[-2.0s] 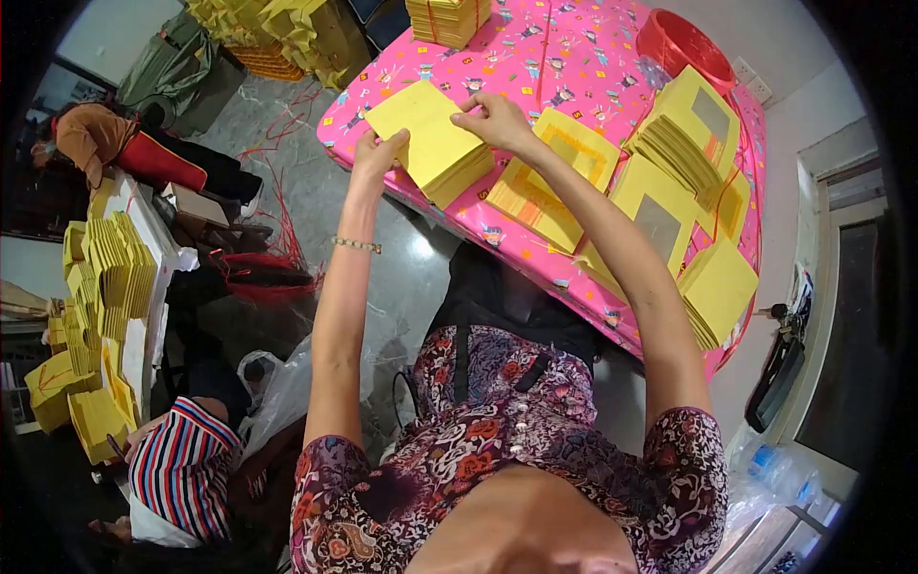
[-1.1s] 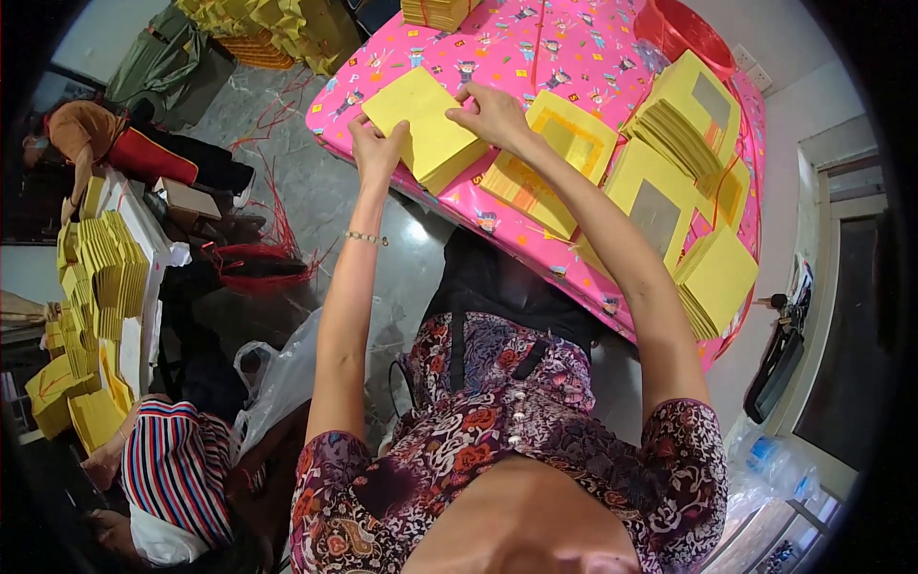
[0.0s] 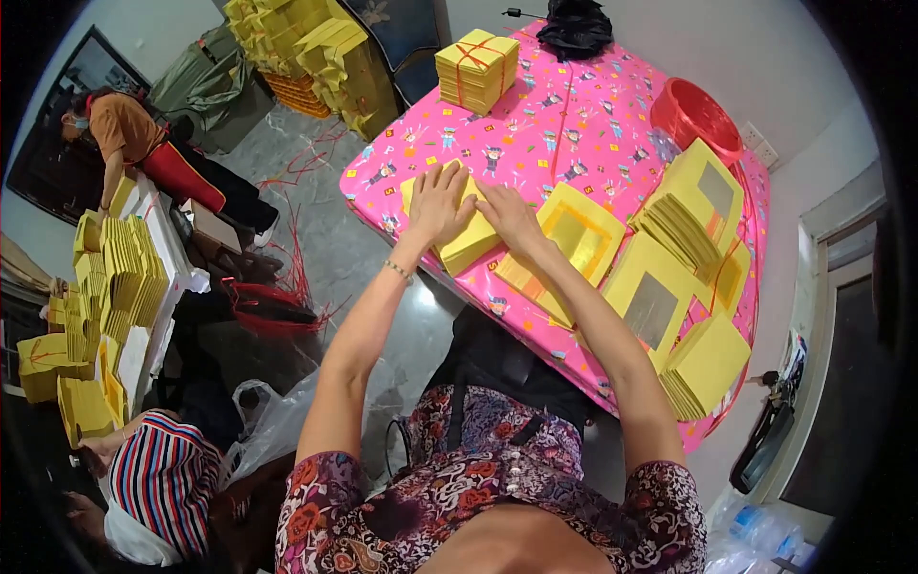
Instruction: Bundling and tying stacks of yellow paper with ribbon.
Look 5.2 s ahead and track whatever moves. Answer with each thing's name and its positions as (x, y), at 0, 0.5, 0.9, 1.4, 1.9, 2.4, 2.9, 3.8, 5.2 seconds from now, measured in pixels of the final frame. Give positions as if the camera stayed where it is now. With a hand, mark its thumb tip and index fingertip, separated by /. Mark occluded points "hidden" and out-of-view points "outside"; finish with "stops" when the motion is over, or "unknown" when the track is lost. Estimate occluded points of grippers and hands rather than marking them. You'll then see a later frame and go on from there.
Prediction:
yellow gold-foil paper packet: (569, 244) (569, 244) (569, 244) (569, 244) (569, 244) (569, 244) (570, 243) (613, 279) (591, 295)
left hand: (473, 199)/(464, 167) (458, 183)/(450, 154) (482, 202)/(489, 178) (518, 287)/(524, 260) (519, 287)/(522, 265) (518, 286)/(522, 266) (531, 280)/(540, 264) (575, 306)/(588, 293) (583, 267)/(587, 249)
right hand: (480, 204)/(481, 180) (553, 285)/(566, 260) (552, 310)/(567, 295) (561, 296)/(570, 300) (561, 293)/(571, 299) (561, 293)/(571, 299) (567, 287)/(574, 290) (604, 313)/(619, 246) (607, 278)/(606, 259)

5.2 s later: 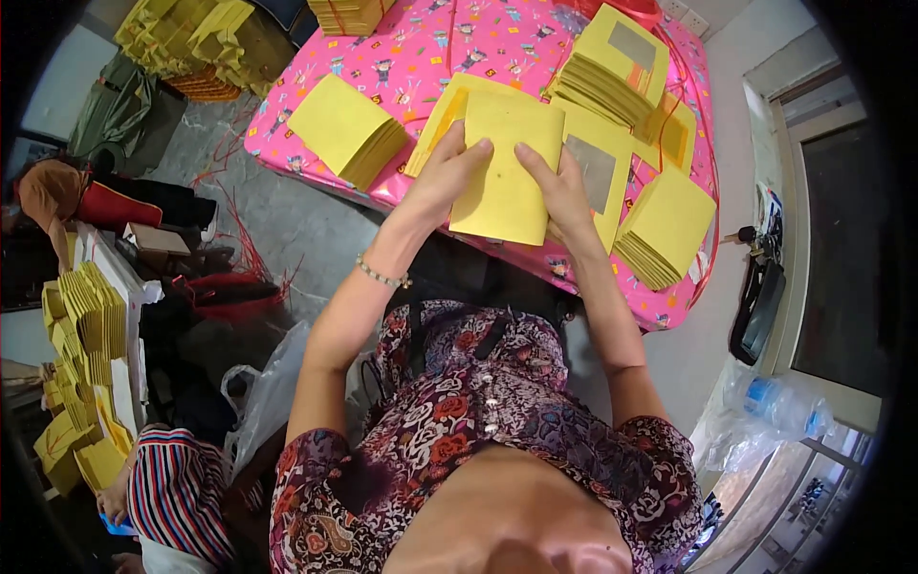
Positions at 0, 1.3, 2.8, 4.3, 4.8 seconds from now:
yellow gold-foil paper packet: (506, 168) (477, 158) (482, 184) (457, 168) (431, 159)
left hand: (490, 141)/(495, 124) (456, 156)/(451, 126) (461, 160)/(465, 132) (431, 147)/(438, 129) (399, 148)/(400, 129)
right hand: (521, 147)/(520, 131) (482, 166)/(486, 145) (524, 137)/(514, 138) (485, 187)/(482, 196) (477, 199)/(473, 200)

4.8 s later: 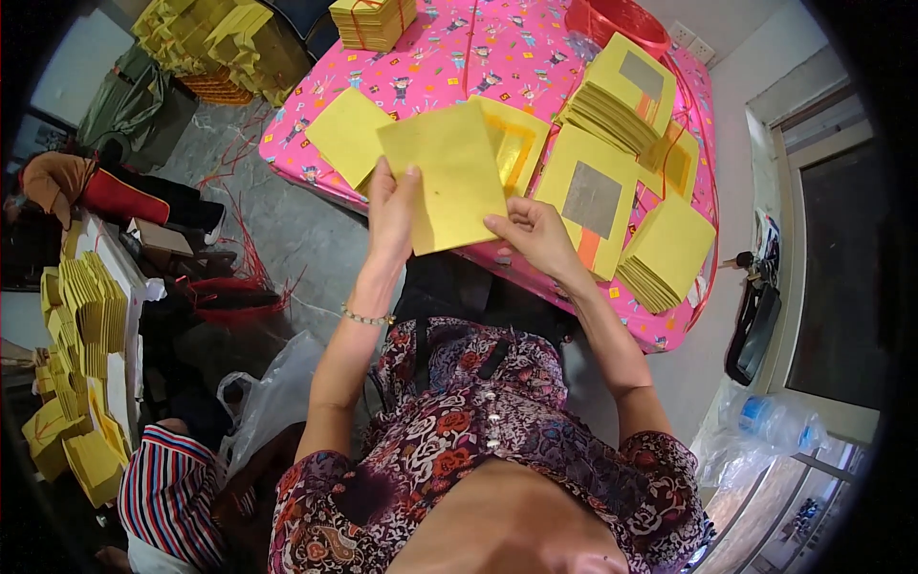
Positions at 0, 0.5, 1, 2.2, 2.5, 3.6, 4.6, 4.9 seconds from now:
yellow gold-foil paper packet: (446, 178) (432, 213) (408, 232) (358, 137) (361, 138) (371, 137) (350, 133) (350, 133)
left hand: (416, 165)/(417, 146) (403, 197)/(403, 173) (383, 226)/(382, 204) (338, 134)/(330, 134) (342, 136)/(328, 138) (353, 126)/(339, 103) (436, 199)/(440, 175) (444, 202)/(442, 181)
right hand: (489, 219)/(484, 220) (476, 174)/(472, 182) (440, 205)/(447, 211) (375, 116)/(394, 109) (377, 119)/(394, 106) (411, 153)/(400, 120) (488, 209)/(500, 206) (486, 204)/(496, 205)

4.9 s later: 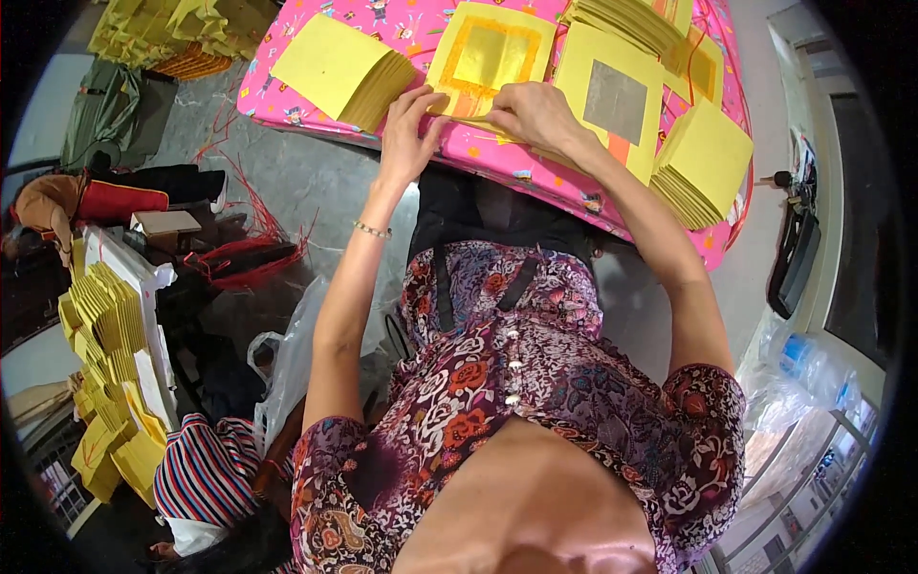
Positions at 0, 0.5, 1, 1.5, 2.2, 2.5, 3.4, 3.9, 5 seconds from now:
yellow gold-foil paper packet: (491, 59) (491, 59) (491, 59) (491, 59) (491, 59) (491, 59) (496, 48) (482, 49) (492, 87)
right hand: (494, 115)/(506, 115) (493, 111)/(505, 107) (494, 111)/(506, 108) (493, 109)/(499, 98) (501, 121)/(504, 102) (501, 120)/(505, 102) (495, 101)/(500, 87) (519, 69)/(556, 7) (516, 75)/(498, 65)

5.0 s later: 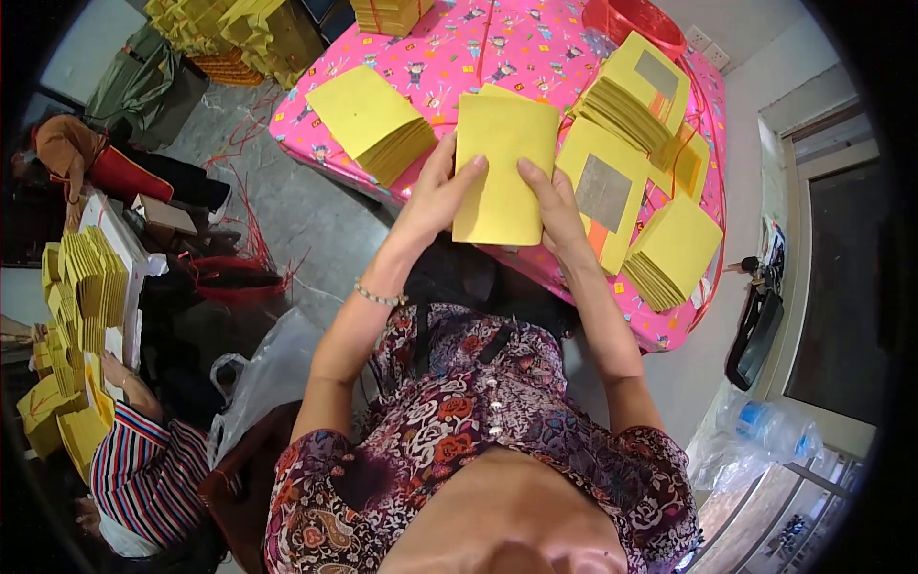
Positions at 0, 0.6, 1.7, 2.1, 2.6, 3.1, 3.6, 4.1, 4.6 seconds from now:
yellow gold-foil paper packet: (503, 169) (502, 167) (509, 175) (492, 157) (487, 153) (502, 148) (497, 170) (467, 189) (433, 197)
left hand: (484, 157)/(481, 132) (485, 148)/(491, 132) (488, 175)/(481, 139) (473, 161)/(471, 137) (469, 154)/(465, 127) (491, 124)/(494, 115) (483, 149)/(479, 121) (447, 165)/(450, 137) (412, 178)/(411, 151)

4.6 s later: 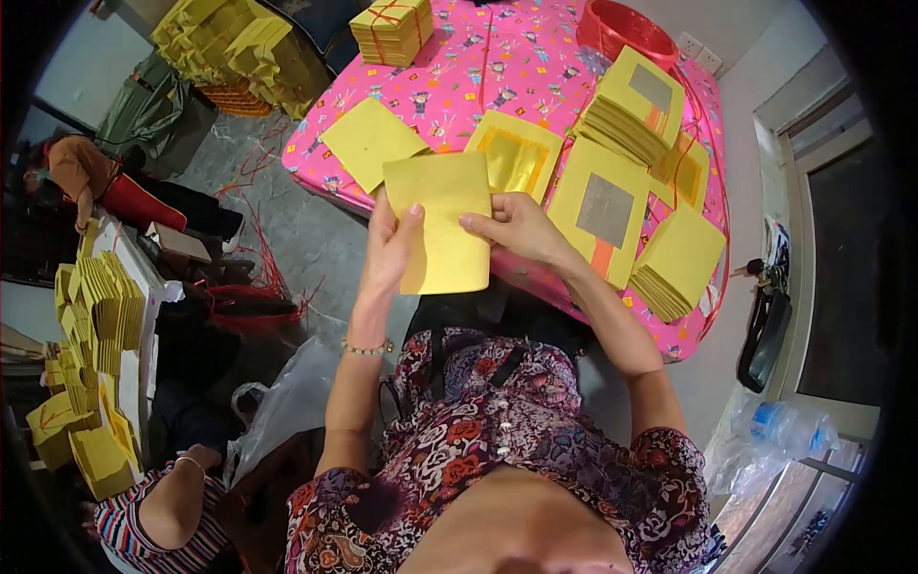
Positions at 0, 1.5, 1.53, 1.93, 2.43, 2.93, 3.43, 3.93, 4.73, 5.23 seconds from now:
thick stack of folded yellow paper: (373, 146) (373, 146) (373, 146) (373, 146) (373, 146) (373, 146) (373, 146) (430, 155) (451, 174) (700, 201)
yellow gold-foil paper packet: (442, 222) (414, 248) (415, 250) (381, 198) (374, 141) (382, 148) (382, 148) (372, 155) (347, 182) (439, 151)
left hand: (421, 205)/(419, 179) (395, 237)/(387, 213) (393, 240)/(385, 217) (352, 198)/(342, 181) (355, 135)/(351, 132) (365, 141)/(359, 136) (364, 143)/(351, 139) (354, 164)/(349, 171) (337, 196)/(356, 182) (420, 161)/(458, 151)
right hand: (465, 216)/(461, 219) (447, 212)/(449, 221) (445, 220)/(449, 230) (414, 180)/(424, 192) (391, 117)/(407, 116) (397, 126)/(414, 121) (397, 133)/(412, 128) (384, 135)/(396, 138) (389, 149)/(400, 157) (498, 115)/(499, 102)

